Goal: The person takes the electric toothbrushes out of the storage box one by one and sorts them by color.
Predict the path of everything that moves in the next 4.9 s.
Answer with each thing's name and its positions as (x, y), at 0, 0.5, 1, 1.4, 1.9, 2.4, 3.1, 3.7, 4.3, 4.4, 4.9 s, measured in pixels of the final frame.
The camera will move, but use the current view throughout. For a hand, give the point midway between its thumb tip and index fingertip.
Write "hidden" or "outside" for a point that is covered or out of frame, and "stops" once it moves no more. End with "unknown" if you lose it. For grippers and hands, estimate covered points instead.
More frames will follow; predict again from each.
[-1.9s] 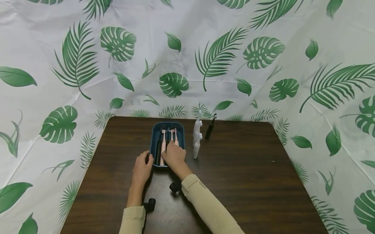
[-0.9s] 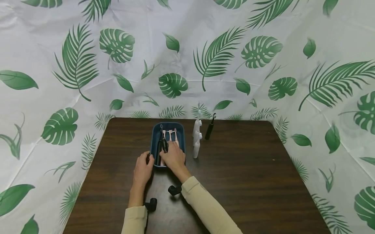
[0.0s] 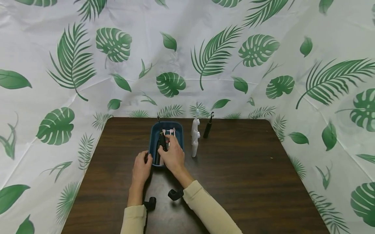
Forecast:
black electric toothbrush: (163, 138) (167, 142) (177, 147) (185, 152) (201, 154) (211, 148) (215, 136) (211, 134) stops
right hand: (164, 140) (169, 145) (178, 151) (186, 155) (202, 156) (212, 149) (215, 136) (212, 133) (211, 133) (211, 133) (216, 135)

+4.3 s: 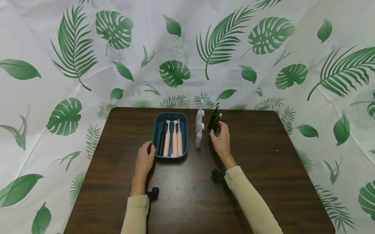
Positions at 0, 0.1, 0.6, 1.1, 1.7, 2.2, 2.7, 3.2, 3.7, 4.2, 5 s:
right hand: (216, 126) (216, 126) (221, 128) (214, 141) (176, 148) (164, 143) (163, 147) (161, 145) (162, 142) (163, 137) (165, 138)

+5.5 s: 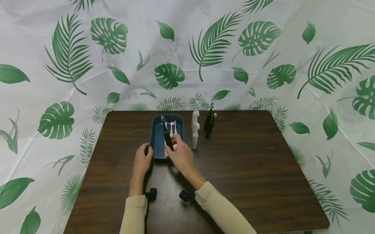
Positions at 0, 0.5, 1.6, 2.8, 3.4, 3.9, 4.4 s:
black electric toothbrush: (168, 137) (181, 142) (212, 135) (212, 139) stops
right hand: (169, 142) (182, 145) (212, 137) (211, 143) (208, 156) (184, 149) (166, 143)

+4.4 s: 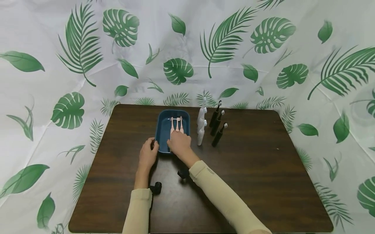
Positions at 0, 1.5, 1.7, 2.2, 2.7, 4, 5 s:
pink electric toothbrush: (172, 132) (168, 131) (167, 131) (167, 128) (171, 125) (192, 139) (228, 142)
right hand: (172, 139) (168, 138) (168, 138) (169, 135) (172, 135) (193, 146) (227, 146)

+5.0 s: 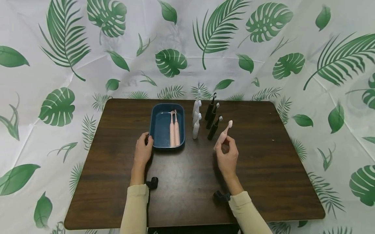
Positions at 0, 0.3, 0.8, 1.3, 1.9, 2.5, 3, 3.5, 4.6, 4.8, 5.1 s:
pink electric toothbrush: (223, 136) (227, 132) (228, 118) (224, 110) stops
pink electric toothbrush: (172, 129) (172, 129) (172, 129) (172, 129) (172, 129) (172, 129) (172, 129) (172, 129) (166, 128) (166, 127) (162, 125)
right hand: (222, 140) (226, 134) (228, 122) (225, 112) (224, 110) (227, 112) (241, 116) (212, 133) (173, 132) (172, 133) (168, 130)

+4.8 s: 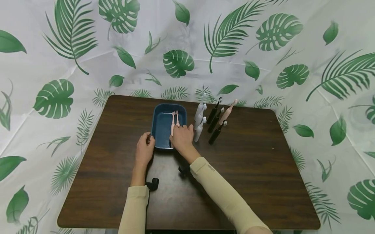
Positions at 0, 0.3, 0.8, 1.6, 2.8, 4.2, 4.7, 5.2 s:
pink electric toothbrush: (173, 128) (170, 126) (168, 127) (166, 123) (180, 122) (223, 139) (229, 129) (227, 124)
right hand: (175, 134) (171, 131) (171, 134) (169, 131) (182, 127) (223, 142) (229, 132) (227, 126)

